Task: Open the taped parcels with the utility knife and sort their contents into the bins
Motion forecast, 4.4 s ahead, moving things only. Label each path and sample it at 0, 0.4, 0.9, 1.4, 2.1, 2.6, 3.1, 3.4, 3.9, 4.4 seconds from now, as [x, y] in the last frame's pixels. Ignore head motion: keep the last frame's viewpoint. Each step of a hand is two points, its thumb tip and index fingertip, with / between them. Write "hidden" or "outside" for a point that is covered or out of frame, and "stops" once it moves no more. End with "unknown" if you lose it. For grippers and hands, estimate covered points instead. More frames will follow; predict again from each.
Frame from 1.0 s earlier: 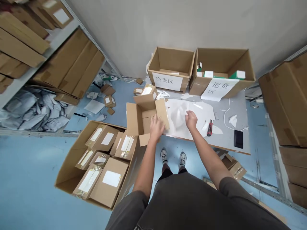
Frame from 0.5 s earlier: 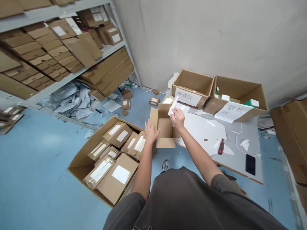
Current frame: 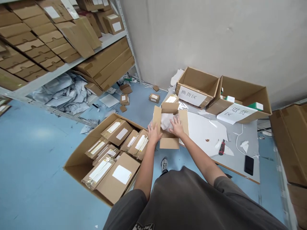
open cardboard box: [170, 125] [168, 126] [193, 127] [253, 182] outside stops
small taped parcel with white labels: [99, 172] [99, 172] [99, 172] [99, 172] [99, 172] [99, 172] [99, 172] [99, 172] [99, 172] [106, 170]
left hand: [162, 134]/[156, 123] [163, 135]/[157, 125] [188, 135]/[188, 123] [268, 196]/[279, 187] outside [260, 175]/[263, 162] [201, 140]/[198, 127] [154, 142]/[145, 134] [113, 182]/[97, 184] [111, 177]/[95, 175]
right hand: [169, 129]/[170, 120] [178, 135]/[180, 126] [207, 143]/[212, 133] outside outside [298, 208]/outside [233, 149]/[241, 141] [180, 133]/[182, 123] [126, 154]/[118, 145] [116, 169]/[109, 159]

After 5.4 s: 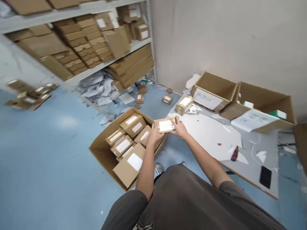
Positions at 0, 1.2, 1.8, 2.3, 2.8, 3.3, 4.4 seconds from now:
small taped parcel with white labels: [166, 126] [208, 127] [202, 121] [204, 123] [205, 122] [209, 126] [207, 129]
left hand: [164, 134]/[158, 121] [196, 131]/[203, 124] [196, 132]/[198, 125] [197, 132]/[199, 125] [198, 129]/[200, 124] [206, 124]/[208, 120] [204, 128]/[207, 123]
right hand: [172, 132]/[171, 119] [204, 137]/[210, 131] [202, 135]/[202, 130] [205, 135]/[206, 130] [206, 133]/[206, 127] [216, 125]/[215, 122] [212, 130]/[211, 125]

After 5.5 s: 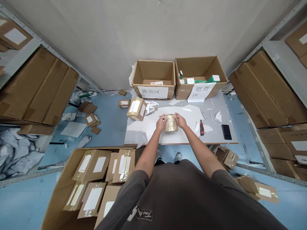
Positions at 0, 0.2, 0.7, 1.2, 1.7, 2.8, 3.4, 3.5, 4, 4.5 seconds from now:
left hand: [166, 118]/[164, 114] [166, 119]/[164, 113] [167, 123]/[168, 118] [169, 124]/[167, 117] [169, 138]/[168, 128] [165, 134]/[165, 125] stops
right hand: [175, 117]/[174, 113] [175, 120]/[174, 112] [177, 122]/[174, 117] [176, 122]/[175, 116] [174, 137]/[173, 126] [174, 136]/[174, 127] [174, 131]/[171, 125] [171, 133]/[167, 127] [171, 134]/[171, 125] [170, 133]/[167, 128]

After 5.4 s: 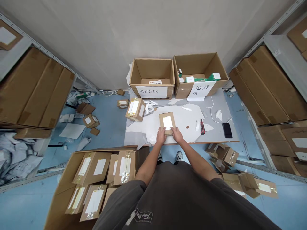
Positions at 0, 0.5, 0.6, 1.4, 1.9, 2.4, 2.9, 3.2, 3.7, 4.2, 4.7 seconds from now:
small taped parcel with white labels: [167, 123] [165, 123] [165, 123] [163, 124] [163, 123] [163, 125] stops
red and black utility knife: [202, 127] [202, 127] [202, 127] [202, 127] [202, 127] [201, 123] [198, 121] [173, 120] [162, 121] [168, 130] [172, 137]
left hand: [165, 136]/[166, 127] [166, 136]/[160, 127] [165, 136]/[159, 126] [164, 135]/[162, 127] [162, 134]/[160, 126] [166, 135]/[160, 128] [161, 127]/[156, 122] [159, 123]/[157, 116] [160, 127]/[156, 118] stops
right hand: [173, 134]/[171, 127] [167, 137]/[162, 130] [168, 137]/[163, 129] [171, 136]/[169, 128] [198, 129]/[200, 122] [200, 126]/[201, 125] [196, 123]/[198, 120] [172, 121]/[172, 118] [162, 124]/[161, 119] [168, 134]/[166, 128] [173, 143]/[171, 134]

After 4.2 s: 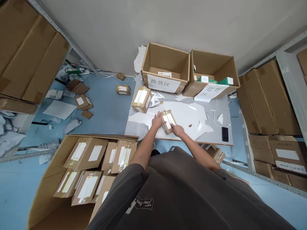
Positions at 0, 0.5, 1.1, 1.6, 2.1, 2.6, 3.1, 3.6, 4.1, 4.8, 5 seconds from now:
red and black utility knife: [172, 127] [176, 134] [175, 132] [186, 132] [187, 129] [182, 130] [178, 126] [180, 127] [183, 135] [183, 137] [189, 135]
left hand: [166, 122]/[162, 112] [166, 122]/[162, 112] [166, 122]/[162, 112] [165, 129]/[172, 126] [167, 132]/[170, 126] [170, 131]/[171, 124] [170, 132]/[171, 124] [170, 132]/[172, 125] [170, 132]/[172, 125] [173, 132]/[172, 125] [173, 127]/[174, 122]
right hand: [172, 130]/[171, 124] [176, 139]/[174, 130] [177, 139]/[174, 132] [186, 135]/[186, 128] [187, 131]/[188, 124] [184, 133]/[181, 127] [183, 129]/[177, 125] [185, 131]/[177, 127] [183, 135]/[180, 129] [183, 137]/[180, 132] [189, 133]/[187, 128]

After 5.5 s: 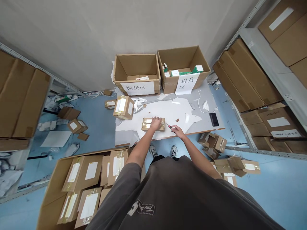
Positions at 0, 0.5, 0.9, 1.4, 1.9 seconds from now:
red and black utility knife: [172, 128] [171, 126] [169, 124] [176, 121] [173, 122]
left hand: [160, 124]/[161, 120] [158, 125]/[161, 122] [159, 126]/[161, 123] [158, 132]/[160, 121] [158, 132]/[158, 120]
right hand: [171, 128]/[171, 128] [170, 127]/[168, 126] [170, 126]/[168, 124] [176, 122]/[175, 121] [173, 117]/[174, 118]

